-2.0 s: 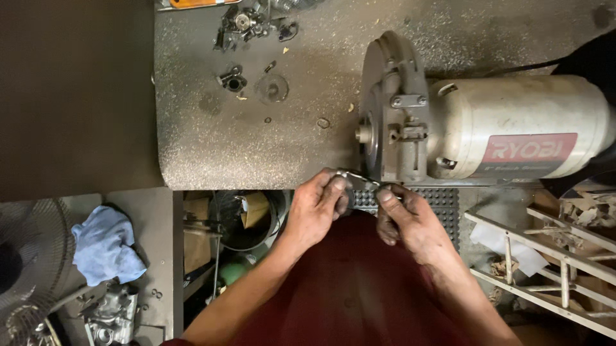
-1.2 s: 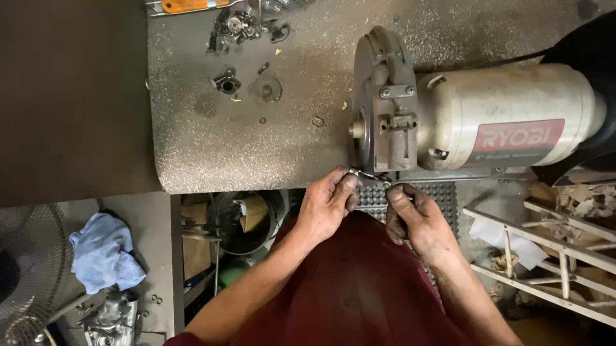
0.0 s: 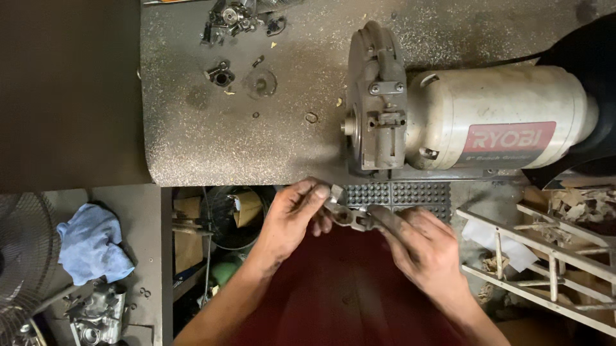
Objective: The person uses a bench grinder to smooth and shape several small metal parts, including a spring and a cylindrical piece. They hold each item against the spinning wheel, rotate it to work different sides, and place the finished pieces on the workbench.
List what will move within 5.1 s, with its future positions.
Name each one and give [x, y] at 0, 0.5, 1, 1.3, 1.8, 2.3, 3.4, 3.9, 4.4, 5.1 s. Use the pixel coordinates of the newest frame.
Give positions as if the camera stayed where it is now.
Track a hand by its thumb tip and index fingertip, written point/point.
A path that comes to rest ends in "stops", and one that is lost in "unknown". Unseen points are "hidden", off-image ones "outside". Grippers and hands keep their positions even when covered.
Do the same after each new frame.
flat silver metal lever bracket: [352, 217] [366, 214] [465, 222] [552, 210] [594, 181] [578, 180] [608, 185] outside outside [577, 196]
left hand: [326, 194]/[333, 200] [342, 197]/[349, 191] [435, 208]/[439, 198] [525, 202]/[522, 191] [571, 171]/[571, 193] [573, 172]/[583, 189] [595, 169]/[595, 185] outside outside/[607, 197] [580, 178]/[585, 204]
right hand: [380, 228]/[379, 208] [385, 227]/[390, 212] [510, 230]/[497, 210] [596, 202]/[583, 217] outside [589, 162]/[592, 178] outside outside outside/[611, 254] [595, 185]/[599, 202]

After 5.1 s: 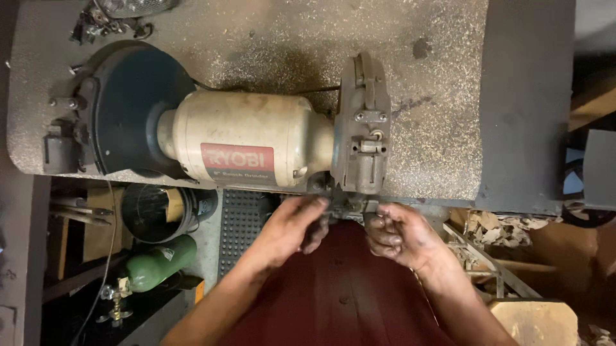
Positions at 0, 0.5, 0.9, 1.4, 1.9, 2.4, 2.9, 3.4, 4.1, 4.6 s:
flat silver metal lever bracket: [346, 216] [348, 207] [352, 207] [344, 209] [343, 209] [350, 203] [344, 206] [328, 209] [340, 218] [346, 225]
left hand: [325, 199]/[329, 223] [327, 181]/[328, 199] [331, 186]/[331, 206] [318, 186]/[319, 205] [326, 185]/[326, 204] [326, 188]/[328, 205] [321, 191]/[319, 207] [314, 234]/[306, 241] [340, 223]/[328, 225] [318, 215]/[311, 237]
right hand: [380, 208]/[383, 224] [375, 200]/[378, 215] [388, 200]/[393, 219] [374, 203]/[378, 220] [372, 203]/[372, 215] [381, 202]/[384, 212] [374, 201]/[375, 214] [382, 222]/[387, 242] [343, 227]/[347, 238] [363, 256]/[368, 220]

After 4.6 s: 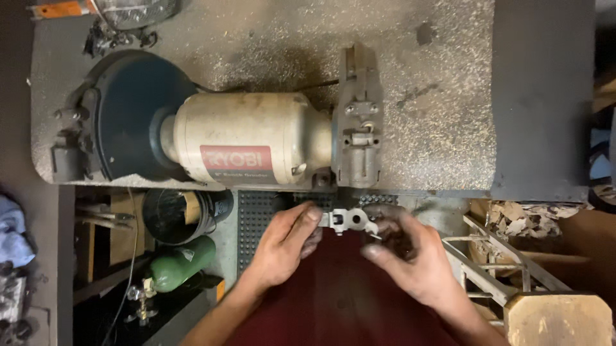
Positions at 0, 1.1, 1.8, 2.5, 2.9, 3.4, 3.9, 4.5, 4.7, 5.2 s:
flat silver metal lever bracket: [346, 220] [364, 203] [433, 203] [229, 218] [146, 189] [80, 108] outside outside stops
dark flanged cylindrical metal piece: hidden hidden hidden [96, 62] [96, 62] [96, 62] [96, 62] [96, 62] [96, 62] [92, 96]
left hand: [317, 211]/[311, 234] [330, 195]/[338, 208] [348, 228]/[349, 230] [183, 230]/[195, 213] [107, 191]/[115, 182] [60, 105]/[56, 96] outside [99, 90]/[92, 76] [100, 106]/[94, 89] [112, 104]/[110, 95]
right hand: [365, 252]/[371, 215] [385, 208]/[398, 212] [448, 216]/[450, 219] [220, 256]/[224, 239] [129, 205]/[136, 199] [111, 179]/[124, 177] [144, 196]/[152, 190] [123, 177]/[129, 177] [127, 172]/[137, 171] [120, 180]/[131, 181]

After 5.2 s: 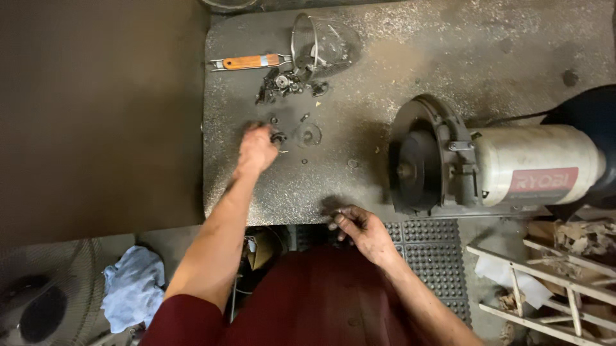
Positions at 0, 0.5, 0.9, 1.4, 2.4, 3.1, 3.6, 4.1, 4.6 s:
dark flanged cylindrical metal piece: [277, 139] [305, 151] [360, 216] [434, 237] [437, 229] [435, 221] [427, 222] [428, 220] [417, 220]
left hand: [277, 147]/[272, 139] [302, 146]/[303, 152] [355, 228]/[353, 210] [422, 237]/[422, 238] [426, 232]/[424, 235] [428, 230]/[424, 232] [424, 228]/[421, 233] [417, 223]/[411, 225] [410, 223]/[403, 227]
right hand: [336, 216]/[334, 218] [342, 217]/[339, 210] [362, 226]/[363, 214] [425, 244]/[431, 238] [429, 241]/[436, 235] [434, 230]/[431, 233] [433, 225]/[426, 231] [423, 225]/[420, 226] [416, 225]/[407, 230]

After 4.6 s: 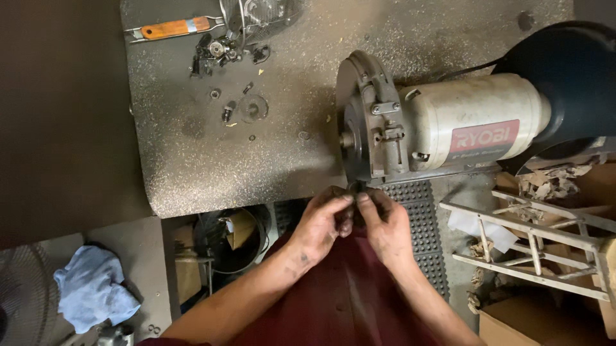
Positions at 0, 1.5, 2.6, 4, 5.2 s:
dark flanged cylindrical metal piece: [356, 190] [367, 188] [375, 192] [367, 195] [373, 194]
left hand: [353, 194]/[347, 198] [362, 192]/[362, 192] [368, 194]/[365, 196] [369, 205]/[364, 206] [365, 199]/[366, 204]
right hand: [360, 195]/[354, 200] [360, 196]/[359, 201] [376, 205]/[378, 200] [375, 200]/[372, 198] [382, 198]/[377, 201]

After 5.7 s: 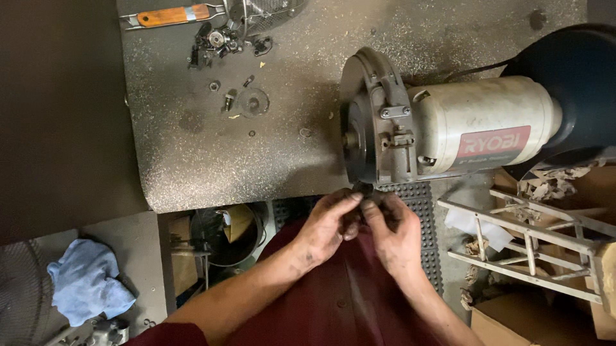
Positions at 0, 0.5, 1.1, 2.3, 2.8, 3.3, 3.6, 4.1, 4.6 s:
dark flanged cylindrical metal piece: [365, 192] [377, 196] [362, 191] [364, 192] [359, 202] [366, 198] [371, 196] [364, 194] [363, 195]
left hand: [362, 192]/[361, 202] [369, 201]/[365, 202] [360, 195]/[354, 198] [362, 196]/[362, 204] [361, 216]/[359, 222] [362, 200]/[366, 198] [366, 196]/[367, 197] [362, 194]/[362, 194] [361, 197]/[361, 198]
right hand: [364, 204]/[364, 206] [389, 204]/[380, 207] [367, 197]/[365, 203] [368, 192]/[366, 206] [371, 207]/[371, 217] [371, 215]/[376, 206] [371, 210]/[382, 211] [367, 206]/[374, 202] [366, 199]/[371, 200]

